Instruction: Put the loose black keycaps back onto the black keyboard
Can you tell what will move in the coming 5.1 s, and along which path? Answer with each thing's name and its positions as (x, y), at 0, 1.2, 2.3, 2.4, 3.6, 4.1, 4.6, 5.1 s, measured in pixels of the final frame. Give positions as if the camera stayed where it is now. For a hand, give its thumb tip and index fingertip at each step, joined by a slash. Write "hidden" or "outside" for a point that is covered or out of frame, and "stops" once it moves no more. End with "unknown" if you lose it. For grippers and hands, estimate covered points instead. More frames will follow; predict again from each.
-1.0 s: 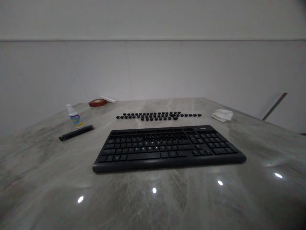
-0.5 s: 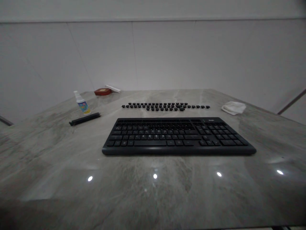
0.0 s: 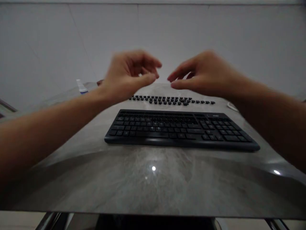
black keycap: (151, 102) (149, 104) (153, 121) stops
left hand: (150, 80)/(151, 73) (146, 104)/(149, 105) (143, 118)/(154, 122) (141, 118)/(154, 122) (138, 118)/(152, 119) (138, 119)/(153, 123) (139, 119)/(152, 126) (142, 119)/(150, 127)
right hand: (174, 87)/(169, 83) (152, 103)/(151, 104) (156, 122)/(155, 125) (157, 122)/(155, 125) (156, 121)/(157, 122) (156, 122)/(156, 125) (157, 123)/(157, 129) (156, 122)/(161, 129)

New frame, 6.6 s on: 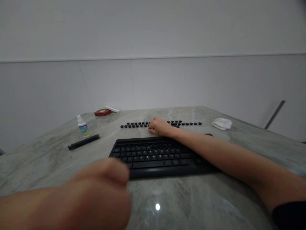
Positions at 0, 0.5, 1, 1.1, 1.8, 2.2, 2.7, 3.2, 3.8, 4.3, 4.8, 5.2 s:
black keycap: (150, 128) (151, 129) (157, 146) (156, 146) (153, 146) (153, 146) (154, 146) (154, 147) (155, 148) hidden hidden hidden
right hand: (150, 130)/(150, 131) (152, 130)/(150, 131) (158, 149)/(156, 146) (158, 149)/(157, 148) (155, 148)/(155, 150) (157, 148)/(157, 152) (156, 148)/(157, 151) (157, 148)/(156, 153) (157, 149)/(162, 156) (160, 127)/(158, 129) (155, 131)/(154, 131) (155, 132)/(153, 132)

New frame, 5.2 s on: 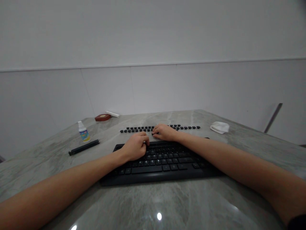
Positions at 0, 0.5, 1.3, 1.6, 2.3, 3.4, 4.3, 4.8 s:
black keycap: (153, 134) (155, 138) (156, 149) (156, 150) (156, 150) (158, 151) hidden hidden
left hand: (141, 145)/(148, 147) (142, 145)/(149, 147) (146, 148)/(153, 153) (146, 149)/(154, 154) (146, 149)/(157, 154) (145, 150)/(158, 156) (155, 186)/(165, 155) (154, 184)/(165, 157)
right hand: (154, 136)/(152, 136) (158, 140)/(158, 140) (159, 151)/(158, 153) (159, 151)/(159, 153) (160, 151)/(159, 153) (160, 150)/(169, 156) (189, 144)/(202, 141) (188, 144)/(201, 143)

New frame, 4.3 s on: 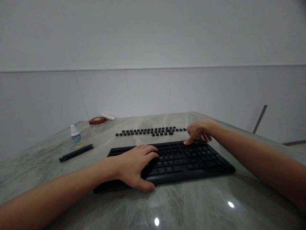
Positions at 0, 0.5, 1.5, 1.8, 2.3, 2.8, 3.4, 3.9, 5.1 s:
black keyboard: (162, 164) (162, 163) (156, 158) stops
black keycap: (153, 135) (153, 135) (153, 135) (153, 135) (153, 134) (153, 137) (150, 148) (150, 148) (150, 151)
left hand: (151, 191)/(161, 158) (149, 188)/(160, 160) (146, 151)/(148, 144) (146, 134)/(146, 134) (147, 136)/(147, 138) (146, 136)/(147, 138) (147, 137)/(148, 138) (146, 138)/(148, 139) (149, 150)/(149, 152)
right hand: (184, 146)/(196, 142) (183, 146)/(195, 144) (174, 139)/(177, 135) (154, 132)/(153, 132) (153, 135)/(153, 134) (154, 136)/(152, 136) (150, 151)/(150, 149) (151, 149)/(150, 151) (153, 150)/(152, 151)

